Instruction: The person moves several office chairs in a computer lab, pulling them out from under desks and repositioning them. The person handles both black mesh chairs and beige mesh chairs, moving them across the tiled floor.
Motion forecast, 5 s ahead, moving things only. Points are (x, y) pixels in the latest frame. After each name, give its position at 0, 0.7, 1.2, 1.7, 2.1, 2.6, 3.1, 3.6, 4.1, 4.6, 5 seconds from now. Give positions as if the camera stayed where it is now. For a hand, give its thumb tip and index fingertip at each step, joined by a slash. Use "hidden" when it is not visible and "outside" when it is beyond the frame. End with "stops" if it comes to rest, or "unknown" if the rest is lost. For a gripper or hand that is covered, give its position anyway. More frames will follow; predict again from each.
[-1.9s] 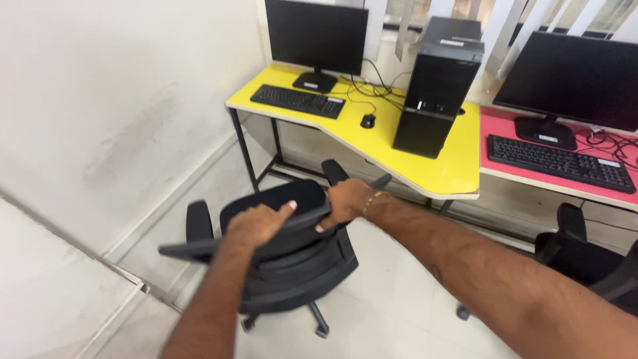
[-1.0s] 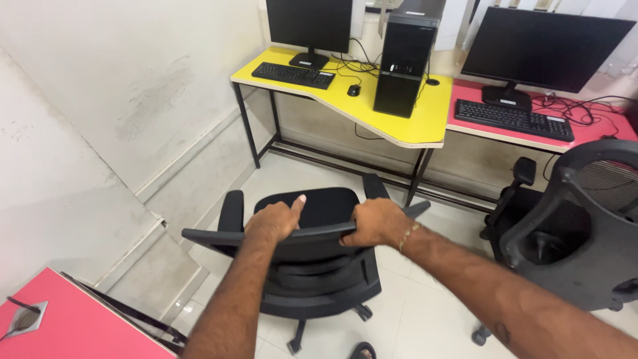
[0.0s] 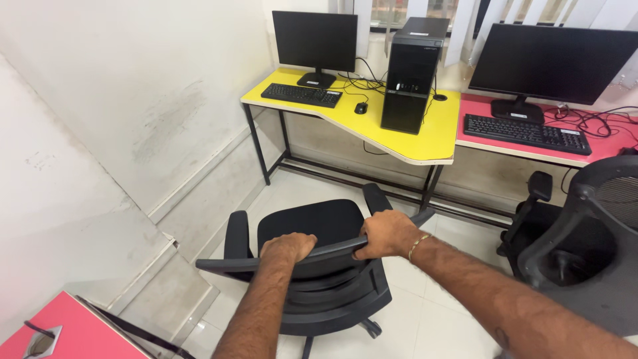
black mesh office chair: (317, 271) (318, 261) (326, 239) (328, 227) (324, 228) (326, 229) (331, 236) (336, 234) (323, 248) (348, 257) (349, 261)
left hand: (311, 237)/(304, 246) (287, 225)/(270, 245) (358, 237)/(355, 245) (338, 298)/(323, 284) (309, 290)/(295, 273) (300, 215)/(289, 197) (255, 178)/(239, 145) (236, 187)/(233, 176) (250, 255)/(246, 249) (262, 240)/(291, 223) (308, 277)/(319, 260)
right hand: (359, 259)/(368, 243) (392, 215)/(382, 164) (385, 186)/(412, 173) (393, 209)/(425, 175) (408, 184)/(415, 148) (397, 199)/(396, 175) (396, 278)/(392, 253) (368, 269)/(365, 245) (275, 211)/(292, 213) (294, 260)/(313, 251) (353, 275)/(378, 266)

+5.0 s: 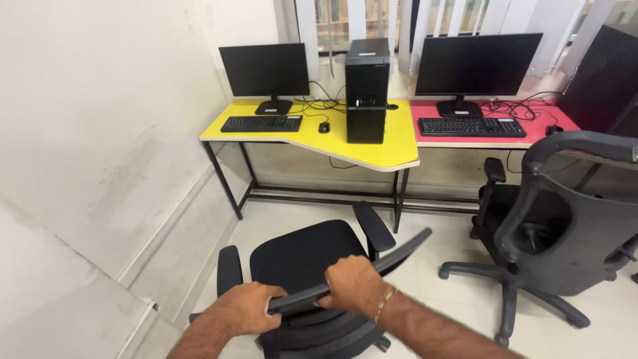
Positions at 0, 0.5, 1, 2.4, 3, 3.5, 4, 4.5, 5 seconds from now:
black mesh office chair: (314, 294) (321, 282) (313, 281) (310, 211) (306, 201) (316, 196) (301, 194) (276, 190) (266, 188)
left hand: (275, 321)/(285, 300) (308, 291)/(284, 287) (292, 293)/(268, 288) (296, 222)/(282, 222) (282, 200)/(271, 195) (273, 192)/(266, 187) (263, 194)/(251, 190) (226, 186)/(219, 184) (228, 186)/(221, 183)
right hand: (320, 307)/(343, 292) (324, 291)/(349, 272) (310, 291)/(336, 272) (308, 222)/(329, 214) (295, 200)/(315, 195) (290, 195)/(306, 197) (278, 199)/(295, 201) (236, 188)/(257, 188) (248, 183)/(257, 176)

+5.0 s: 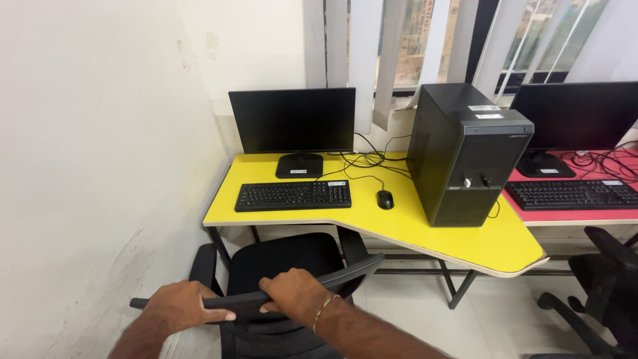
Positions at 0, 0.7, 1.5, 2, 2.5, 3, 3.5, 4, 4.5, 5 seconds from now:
black mesh office chair: (284, 304) (292, 311) (302, 294) (282, 271) stops
gray-framed mesh office chair: (611, 281) (611, 281) (611, 281) (611, 281) (611, 281) (611, 281) (523, 348) (508, 353) (532, 350) (605, 350)
left hand: (233, 324)/(215, 311) (235, 319)/(212, 302) (280, 291)/(261, 266) (397, 260)/(389, 225) (566, 292)/(562, 294) (620, 324)/(616, 331) (619, 318)/(607, 274) (545, 307)/(558, 293) (573, 315)/(565, 285) outside
right hand: (263, 311)/(272, 292) (284, 311)/(300, 289) (355, 282)/(338, 237) (444, 302)/(435, 254) (549, 338)/(533, 304) outside/(568, 332) outside/(623, 320) outside/(628, 329) outside/(633, 284) outside

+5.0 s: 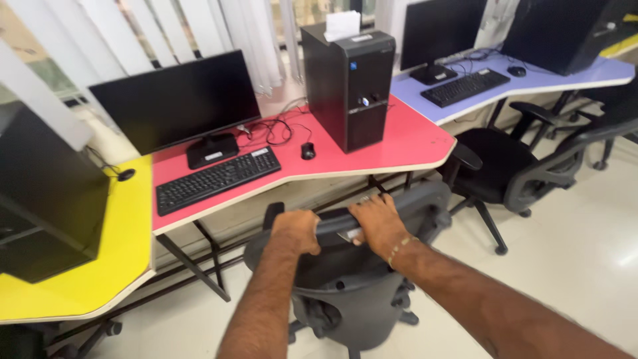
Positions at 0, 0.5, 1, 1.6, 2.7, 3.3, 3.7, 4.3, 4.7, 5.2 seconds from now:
gray-framed mesh office chair: (349, 277) (368, 261) (292, 307) (265, 320) (192, 335) (231, 303) (273, 275) (281, 285) (162, 313) (85, 332)
left hand: (313, 254)/(314, 228) (329, 253)/(334, 227) (253, 277)/(263, 247) (228, 307)/(236, 270) (154, 337)/(155, 292) (201, 301)/(196, 264) (252, 267)/(247, 238) (241, 271)/(247, 239) (125, 305)/(135, 264) outside/(21, 299)
right hand: (356, 241)/(352, 213) (374, 245)/(373, 221) (304, 270)/(299, 241) (282, 288)/(268, 257) (209, 298)/(194, 271) (245, 268)/(229, 245) (291, 240)/(277, 217) (288, 260)/(282, 234) (182, 285)/(176, 260) (71, 303)/(64, 286)

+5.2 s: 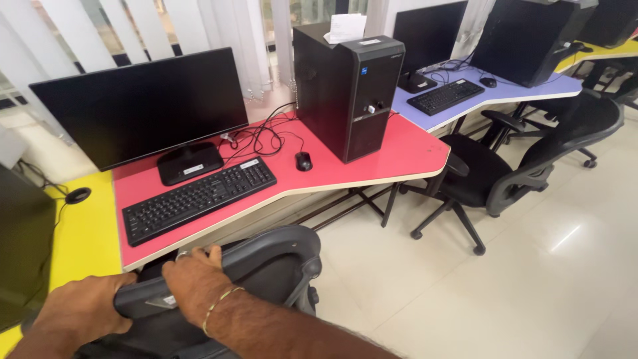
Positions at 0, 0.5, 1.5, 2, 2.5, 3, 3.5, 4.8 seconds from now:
gray-framed mesh office chair: (214, 319) (175, 347) outside stops
black office chair with rounded armrests: (498, 170) (498, 170) (498, 170) (498, 170) (498, 170) (498, 170) (498, 170) (347, 276)
left hand: (124, 329)/(131, 293) (127, 329)/(136, 279) (285, 350)/(294, 284) outside outside outside/(411, 305) (421, 319)/(428, 262) (386, 316)/(355, 307)
right hand: (187, 293)/(176, 277) (194, 303)/(178, 271) (328, 358)/(319, 284) outside outside outside outside/(480, 358) (427, 319)/(401, 293)

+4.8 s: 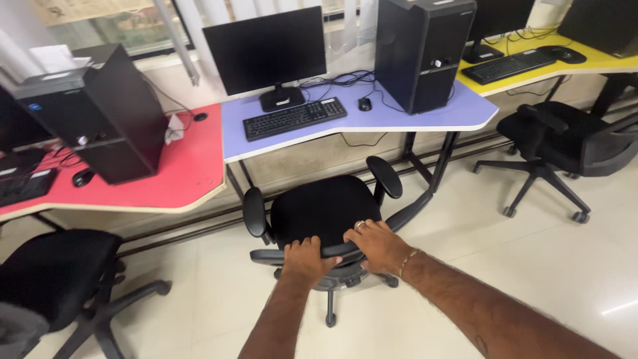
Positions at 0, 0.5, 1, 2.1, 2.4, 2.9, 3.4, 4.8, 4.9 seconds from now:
black office chair with rounded armrests: (329, 234) (340, 221) (362, 207) (348, 208) (289, 232) (182, 276) (178, 260) (126, 279) (116, 285)
left hand: (338, 262)/(316, 250) (365, 260)/(342, 252) (358, 250)/(337, 245) (322, 256)/(300, 253) (274, 276)/(254, 272) (175, 303)/(148, 293) (153, 287)/(137, 280) (108, 300)/(79, 291) (107, 303)/(71, 291)
right hand: (363, 266)/(346, 240) (367, 262)/(363, 235) (360, 251)/(367, 230) (325, 258)/(336, 232) (285, 282)/(286, 253) (195, 299)/(202, 257) (174, 285)/(185, 245) (104, 327)/(136, 265) (112, 327)/(129, 271)

